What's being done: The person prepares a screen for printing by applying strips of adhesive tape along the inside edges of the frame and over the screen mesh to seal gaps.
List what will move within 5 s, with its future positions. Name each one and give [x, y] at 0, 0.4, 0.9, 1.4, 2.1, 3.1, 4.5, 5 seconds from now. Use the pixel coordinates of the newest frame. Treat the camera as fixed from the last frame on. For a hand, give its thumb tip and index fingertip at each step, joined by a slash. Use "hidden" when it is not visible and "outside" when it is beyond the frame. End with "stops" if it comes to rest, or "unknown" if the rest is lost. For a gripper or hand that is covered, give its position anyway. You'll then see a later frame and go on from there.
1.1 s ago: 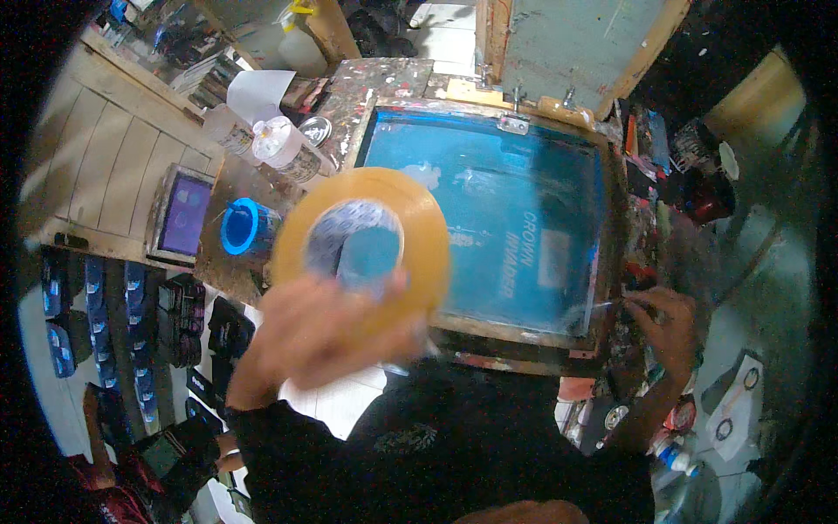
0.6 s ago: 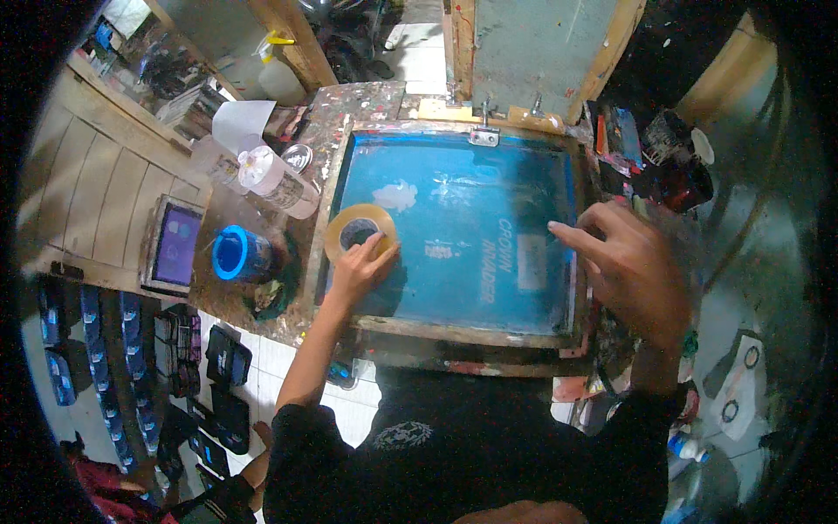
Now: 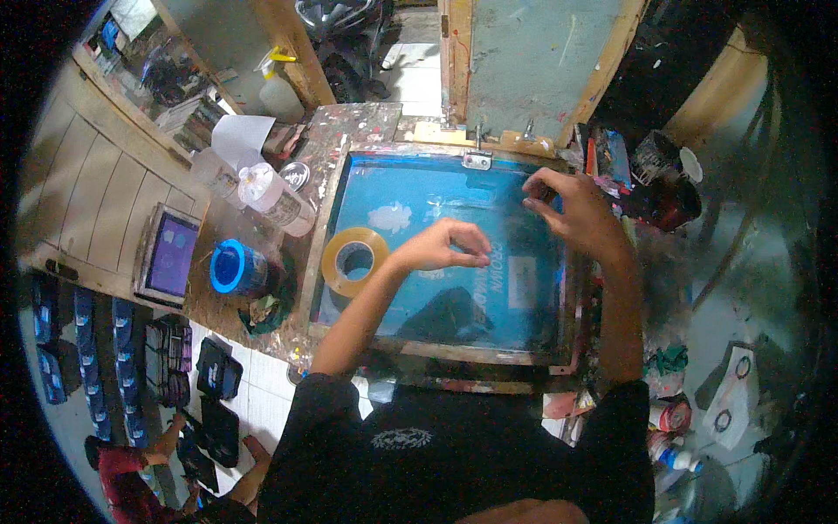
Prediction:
strip of clear adhesive tape: [511, 225] [486, 215] [484, 202] [481, 200] [488, 217] [490, 220] [485, 213] [483, 213]
left hand: [482, 268]/[487, 250] [443, 207]/[443, 214] [439, 189]/[435, 196] [441, 186]/[435, 196] [444, 202]/[434, 208] [437, 206]/[425, 192] [440, 207]/[447, 206] [431, 209]/[439, 205]
right hand: [530, 206]/[528, 189] [535, 208]/[534, 204] [529, 198]/[530, 195] [520, 189]/[525, 189] [531, 211]/[535, 212] [534, 215]/[548, 207] [527, 218]/[529, 215] [532, 218]/[527, 217]

